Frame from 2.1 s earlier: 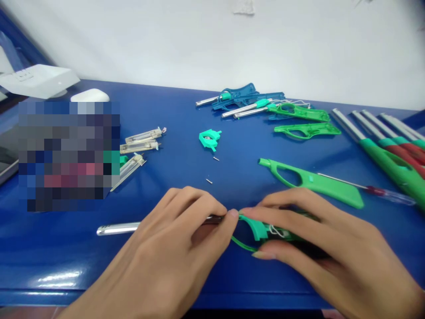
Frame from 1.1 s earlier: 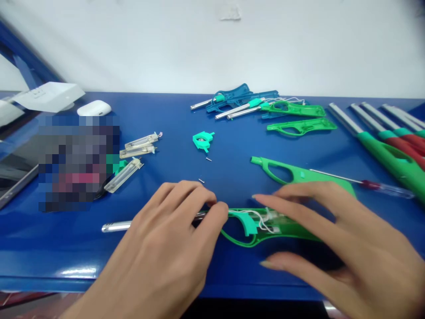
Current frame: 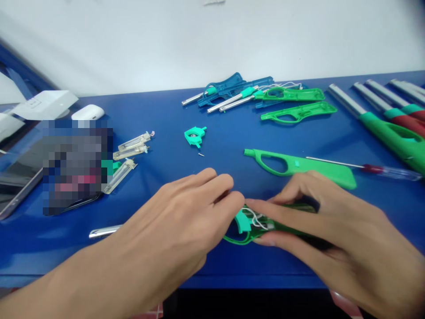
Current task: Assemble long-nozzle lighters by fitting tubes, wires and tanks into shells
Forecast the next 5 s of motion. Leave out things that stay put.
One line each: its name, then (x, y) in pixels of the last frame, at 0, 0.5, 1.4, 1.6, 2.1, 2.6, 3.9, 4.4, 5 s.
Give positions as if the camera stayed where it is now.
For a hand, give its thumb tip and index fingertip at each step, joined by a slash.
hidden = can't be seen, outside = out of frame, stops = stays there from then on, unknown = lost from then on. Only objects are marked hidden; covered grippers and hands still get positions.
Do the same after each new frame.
open green lighter shell with teal trigger: (264, 224) (266, 223) (267, 222) (268, 222) (271, 221) (271, 221) (275, 219) (276, 220) (268, 223)
metal nozzle tube with teal collar and wires: (114, 230) (110, 235) (113, 222) (114, 223) (116, 223) hidden hidden hidden (126, 226)
left hand: (196, 210)/(230, 228) (209, 201)/(227, 232) (234, 208)/(221, 226) (238, 218)/(225, 232) (242, 221)/(231, 225) (247, 214)/(236, 228) (257, 211)/(244, 222) (241, 203)/(247, 215) (219, 214)/(227, 220)
right hand: (262, 228)/(245, 215) (263, 229)/(244, 212) (258, 223)/(247, 213) (258, 227)/(244, 221) (260, 221)/(249, 216) (260, 224)/(254, 223) (264, 223)/(256, 223) (256, 225)/(255, 222) (266, 232)/(249, 209)

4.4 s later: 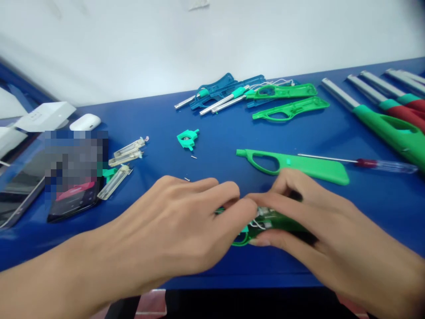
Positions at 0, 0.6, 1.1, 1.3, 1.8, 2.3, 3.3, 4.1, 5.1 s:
open green lighter shell with teal trigger: (266, 220) (259, 223) (259, 222) (259, 222) (259, 223) (259, 220) (261, 215) (257, 213) (254, 210)
metal nozzle tube with teal collar and wires: hidden (118, 232) (124, 230) (128, 229) (122, 221) (155, 242) (163, 256) (166, 256) hidden
left hand: (227, 205)/(239, 216) (209, 216)/(218, 222) (227, 223)/(230, 216) (200, 217)/(216, 221) (196, 207)/(218, 216) (201, 199)/(222, 225) (204, 188)/(209, 215) (206, 189)/(212, 214) (198, 200)/(208, 227)
right hand: (248, 225)/(248, 222) (257, 232)/(242, 209) (252, 231)/(240, 207) (254, 229)/(241, 208) (253, 235)/(241, 209) unknown

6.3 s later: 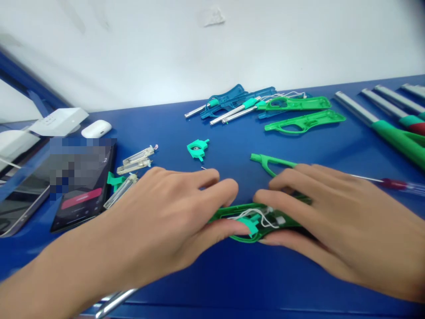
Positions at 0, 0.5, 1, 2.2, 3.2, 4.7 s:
open green lighter shell with teal trigger: (264, 220) (256, 222) (258, 221) (261, 218) (267, 222) (270, 227)
metal nozzle tube with teal collar and wires: hidden hidden (170, 231) (155, 212) (155, 223) (158, 227)
right hand: (267, 234)/(257, 209) (267, 232)/(255, 223) (271, 228)/(256, 227) (277, 222)/(262, 221) (276, 221)/(276, 229) (272, 224)/(281, 236)

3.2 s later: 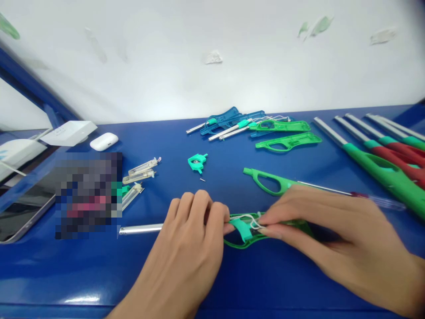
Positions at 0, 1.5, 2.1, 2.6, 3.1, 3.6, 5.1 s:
open green lighter shell with teal trigger: (256, 227) (258, 230) (264, 234) (267, 234) (267, 232) (269, 237) (275, 242)
metal nozzle tube with teal collar and wires: (159, 228) (161, 232) (161, 233) (188, 228) (182, 225) (152, 228) (170, 221)
left hand: (219, 215)/(225, 229) (200, 242)/(227, 241) (228, 224)/(234, 226) (209, 226)/(227, 219) (192, 225)/(217, 221) (223, 236)/(233, 218) (232, 245)/(247, 237)
right hand: (263, 226)/(264, 232) (259, 228)/(267, 237) (261, 240)/(246, 223) (261, 232)/(249, 225) (265, 227)/(251, 223) (265, 231)/(252, 226) (313, 273)/(278, 263)

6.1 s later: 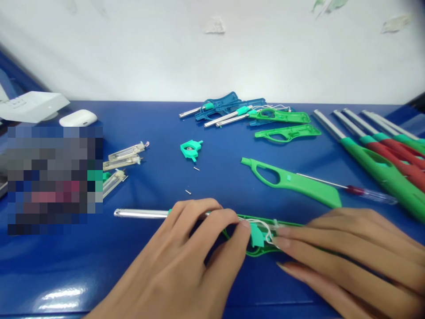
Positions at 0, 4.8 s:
metal nozzle tube with teal collar and wires: (166, 214) (140, 240)
left hand: (214, 242)/(248, 234) (197, 234)/(236, 229)

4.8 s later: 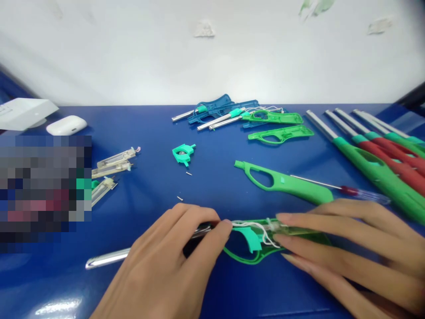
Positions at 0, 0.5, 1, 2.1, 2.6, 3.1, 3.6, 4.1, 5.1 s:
open green lighter shell with teal trigger: hidden hidden (265, 238) (254, 243) (252, 246) (252, 245) (251, 245) (254, 244) (253, 239)
metal nozzle tube with teal collar and wires: (126, 254) (124, 256) (126, 255) (157, 250) (149, 247) (162, 244) (152, 240) (159, 239) (163, 237)
left hand: (188, 243)/(230, 236) (191, 236)/(230, 235) (191, 236)/(229, 233) (181, 246)/(207, 232) (180, 233)/(206, 239) (175, 235)/(195, 241) (172, 233)/(200, 244) (163, 240)/(202, 244) (169, 239)/(201, 227)

